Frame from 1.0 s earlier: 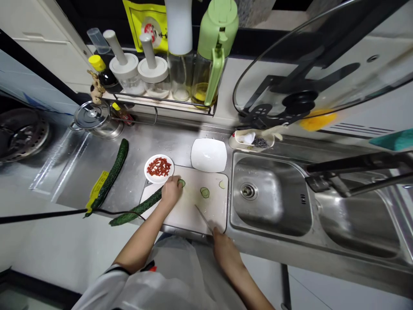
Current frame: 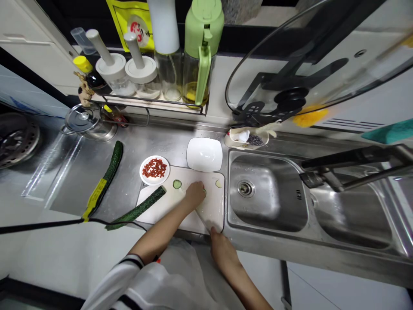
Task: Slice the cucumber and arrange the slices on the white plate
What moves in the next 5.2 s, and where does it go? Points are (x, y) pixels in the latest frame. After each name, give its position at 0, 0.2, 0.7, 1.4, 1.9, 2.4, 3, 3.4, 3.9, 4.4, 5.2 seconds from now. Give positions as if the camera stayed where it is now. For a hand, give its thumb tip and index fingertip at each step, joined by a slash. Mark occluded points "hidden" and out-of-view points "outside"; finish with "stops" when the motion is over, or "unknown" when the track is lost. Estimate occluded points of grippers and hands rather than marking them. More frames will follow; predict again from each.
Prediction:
kitchen knife with black handle: (203, 221) (203, 221) (204, 221) (203, 220) (203, 219) (202, 211) (202, 212) (202, 211) (205, 217) stops
thin cucumber slice: hidden hidden hidden (203, 194) (192, 196) (192, 196) (192, 196) (192, 196) (191, 196) (177, 184) (177, 184)
left hand: (202, 191)/(203, 189) (202, 191)/(202, 189) (202, 190)/(202, 189) (201, 192)/(203, 192) (188, 195)/(189, 195) (187, 195)/(188, 195) (187, 195)/(189, 195) (187, 195)/(189, 195) (186, 195)/(188, 195) (173, 184)/(174, 181) (201, 189)/(202, 188)
right hand: (220, 242)/(211, 234) (220, 241)/(211, 233) (220, 241)/(211, 233) (219, 240)/(210, 232) (221, 240)/(211, 233) (214, 230)/(207, 217) (214, 228)/(206, 216) (213, 225)/(206, 214) (223, 241)/(213, 226) stops

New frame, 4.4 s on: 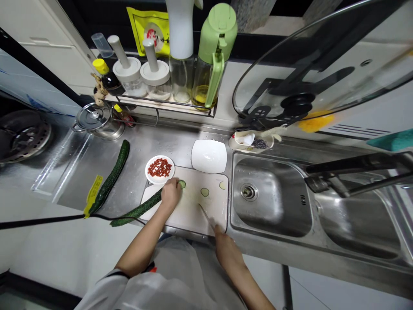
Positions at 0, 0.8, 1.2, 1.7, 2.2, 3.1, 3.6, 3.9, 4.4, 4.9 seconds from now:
kitchen knife with black handle: (208, 218) (211, 220) (211, 220) (211, 220) (211, 220) (207, 211) (206, 210) (208, 213) (210, 217) (210, 217)
thin cucumber slice: (205, 192) (205, 192) (204, 192) (204, 192) (196, 197) (196, 196) (197, 197) (196, 196) (191, 191) (182, 183)
left hand: (178, 184)/(178, 181) (205, 190)/(206, 189) (205, 190)/(207, 188) (201, 191)/(203, 192) (193, 195)/(194, 196) (191, 195)/(194, 194) (191, 194)/(194, 194) (191, 195)/(194, 194) (187, 190)/(188, 192) (178, 184)/(180, 178)
right hand: (224, 242)/(215, 227) (225, 242)/(216, 229) (226, 242)/(216, 228) (226, 242)/(216, 229) (227, 242)/(216, 229) (219, 225)/(211, 220) (218, 225)/(210, 216) (223, 231)/(215, 221) (227, 240)/(218, 227) (228, 241)/(218, 228)

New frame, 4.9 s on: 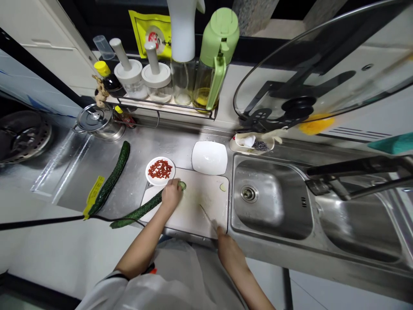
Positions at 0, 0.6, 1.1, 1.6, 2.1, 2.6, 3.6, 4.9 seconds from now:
kitchen knife with black handle: (210, 220) (215, 215) (225, 207) (224, 206) (219, 232) stops
white squarish plate: (210, 158) (210, 158) (210, 158) (210, 158) (210, 158) (210, 158) (207, 193) (206, 194)
left hand: (179, 186)/(180, 180) (184, 188)/(187, 185) (182, 187)/(184, 184) (182, 185)/(184, 183) (193, 172)/(189, 166) (197, 167)/(192, 165) (189, 204)/(187, 198) (177, 187)/(176, 183)
right hand: (228, 243)/(218, 230) (221, 234)/(221, 219) (216, 223)/(221, 210) (219, 224)/(218, 207) (227, 184)/(230, 177) (226, 170)/(225, 168) (220, 209)/(226, 203) (220, 209)/(226, 203)

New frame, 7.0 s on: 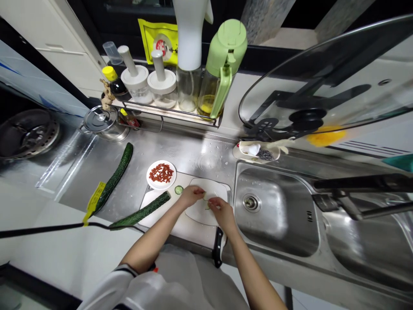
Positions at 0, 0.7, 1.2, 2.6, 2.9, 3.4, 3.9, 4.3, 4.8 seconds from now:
thin cucumber slice: (179, 189) (179, 189) (179, 189) (179, 189) (179, 189) (180, 189) (180, 190) (193, 197) (200, 205)
thin cucumber slice: (206, 201) (208, 188) stops
left hand: (204, 195)/(205, 194) (206, 183)/(206, 182) (206, 183)/(207, 181) (176, 193)/(176, 188) (176, 193)/(176, 189) (177, 193)/(178, 189) (176, 189)/(176, 189) (189, 198)/(192, 199) (199, 200)/(199, 204)
right hand: (210, 202)/(209, 202) (212, 191)/(210, 192) (210, 196)/(208, 192) (212, 205)/(209, 198) (208, 208)/(206, 202) (208, 210)/(205, 204) (206, 209)/(203, 205) (205, 204)/(199, 195) (203, 205)/(202, 206)

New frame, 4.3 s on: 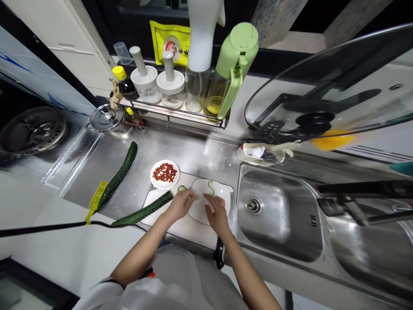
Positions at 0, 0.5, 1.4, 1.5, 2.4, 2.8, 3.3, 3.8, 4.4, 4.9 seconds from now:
thin cucumber slice: (197, 197) (203, 206) (209, 198) (210, 197) (211, 188) stops
left hand: (193, 198)/(195, 199) (203, 201)/(202, 205) (207, 197)/(204, 197) (206, 195)/(204, 196) (207, 188)/(208, 187) (206, 188)/(207, 188) (208, 191)/(210, 191) (209, 192)/(212, 193) (179, 192)/(179, 187) (180, 193)/(182, 188)
right hand: (208, 204)/(203, 195) (207, 206)/(205, 207) (215, 200)/(216, 200) (217, 197)/(217, 199) (218, 187)/(215, 187) (216, 187)/(214, 187) (216, 189)/(214, 188) (216, 189)/(214, 188) (215, 204)/(212, 204) (212, 211)/(208, 211)

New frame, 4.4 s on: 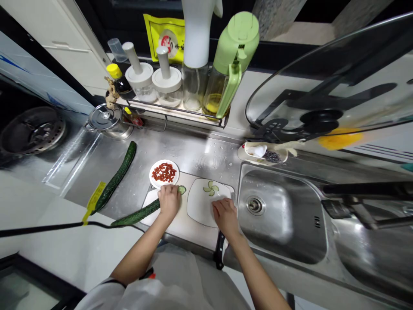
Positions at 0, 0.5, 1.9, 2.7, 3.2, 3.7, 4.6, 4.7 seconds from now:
thin cucumber slice: (182, 189) (182, 189) (204, 206) (214, 206) (219, 206) (219, 205) (223, 207) (223, 207)
left hand: (178, 192)/(178, 187) (180, 193)/(181, 188) (201, 196)/(203, 205) (211, 204)/(209, 202) (215, 205)/(214, 206) (214, 206)/(215, 204) (217, 210)/(219, 209) (217, 210)/(220, 209)
right hand: (215, 205)/(211, 205) (211, 212)/(207, 211) (208, 206)/(207, 207) (218, 208)/(217, 209) (225, 205)/(223, 207) (224, 204)/(225, 206) (224, 219)/(221, 207) (224, 219)/(222, 207)

